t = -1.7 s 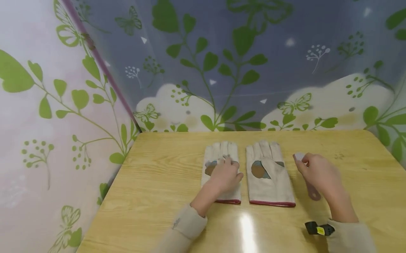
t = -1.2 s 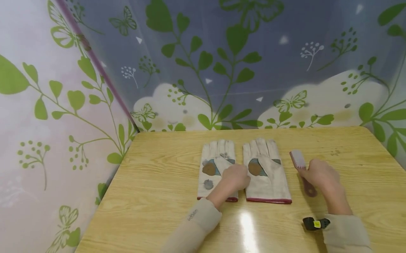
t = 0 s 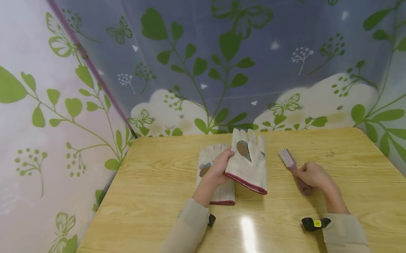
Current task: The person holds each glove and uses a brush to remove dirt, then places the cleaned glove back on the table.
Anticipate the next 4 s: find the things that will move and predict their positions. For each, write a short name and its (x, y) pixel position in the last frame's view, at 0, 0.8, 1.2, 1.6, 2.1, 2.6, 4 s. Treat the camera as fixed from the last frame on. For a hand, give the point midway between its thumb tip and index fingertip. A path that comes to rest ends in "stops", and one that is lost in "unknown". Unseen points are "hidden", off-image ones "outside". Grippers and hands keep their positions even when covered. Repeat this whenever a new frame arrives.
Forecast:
white work glove with red cuff trim: (249, 162) (232, 147) (228, 147) (235, 148) (241, 151) (240, 150) (248, 153)
pink scrub brush: (295, 171) (298, 151) (293, 143) (282, 134) (248, 147) (252, 149) (273, 140)
left hand: (236, 150) (216, 144) (215, 146) (227, 153) (235, 153) stops
right hand: (293, 172) (291, 150) (288, 145) (280, 139) (250, 154) (254, 153) (270, 144)

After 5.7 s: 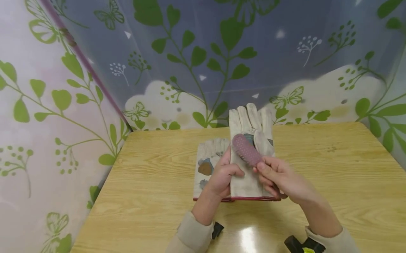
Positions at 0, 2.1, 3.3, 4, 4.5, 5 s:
white work glove with red cuff trim: (252, 153) (250, 152) (254, 156) (256, 160) (259, 162) (263, 165)
pink scrub brush: (256, 160) (250, 163) hidden (262, 160) (272, 153) (286, 142)

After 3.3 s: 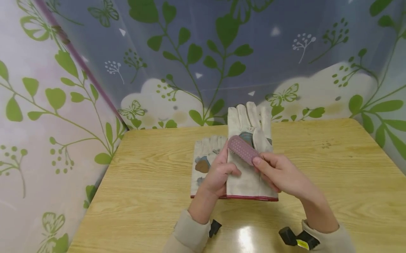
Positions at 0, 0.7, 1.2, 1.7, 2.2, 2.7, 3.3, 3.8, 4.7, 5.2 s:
white work glove with red cuff trim: (251, 153) (252, 157) (255, 159) (259, 162) (255, 157) (255, 156) (251, 152) (239, 147) stops
pink scrub brush: hidden (258, 157) (268, 150) (281, 139) (277, 140) (265, 146) (265, 148) (255, 169) (248, 161) (251, 155)
left hand: (237, 150) (239, 151) (242, 153) (244, 154) (240, 151) (242, 152) (236, 148) (225, 144) (222, 142) (221, 141)

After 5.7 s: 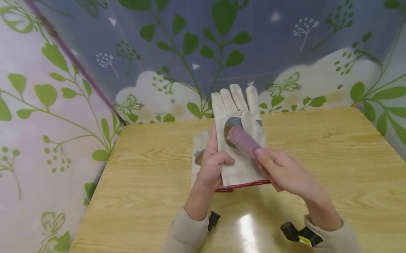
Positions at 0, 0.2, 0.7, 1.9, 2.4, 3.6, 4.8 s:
white work glove with red cuff trim: (240, 138) (234, 138) (232, 132) (227, 132) (231, 134) (240, 137) (233, 135)
pink scrub brush: (254, 149) (253, 159) (249, 156) (245, 155) (246, 155) (248, 141) (238, 145)
left hand: (222, 135) (219, 135) (218, 134) (214, 131) (219, 133) (225, 135) (226, 138)
right hand: (258, 162) (257, 167) (254, 164) (243, 153) (244, 153) (247, 143) (240, 146)

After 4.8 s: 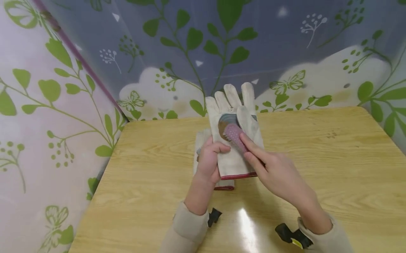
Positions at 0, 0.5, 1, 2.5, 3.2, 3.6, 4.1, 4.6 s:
white work glove with red cuff trim: (236, 134) (240, 137) (243, 138) (228, 132) (240, 137) (238, 135) (238, 136) (243, 140)
pink scrub brush: (241, 144) (240, 147) (254, 139) (252, 155) (241, 145) (256, 146) (253, 144) (248, 144)
right hand: (243, 145) (241, 147) (250, 144) (250, 154) (244, 150) (253, 152) (250, 151) (248, 152)

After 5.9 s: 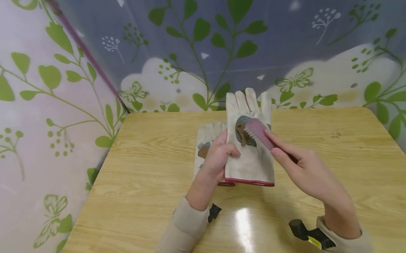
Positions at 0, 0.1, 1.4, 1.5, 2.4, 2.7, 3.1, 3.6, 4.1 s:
white work glove with red cuff trim: (249, 140) (252, 142) (235, 131) (238, 132) (245, 133) (243, 130) (247, 134) (244, 136) (244, 137)
pink scrub brush: (266, 138) (271, 132) (255, 150) (262, 138) (243, 143) (245, 142) (256, 134) (248, 144) (265, 139)
left hand: (242, 139) (244, 140) (227, 131) (227, 131) (237, 134) (237, 133) (242, 135) (235, 134) (232, 132)
right hand: (264, 140) (266, 138) (256, 146) (260, 141) (247, 142) (246, 143) (254, 136) (249, 148) (259, 143)

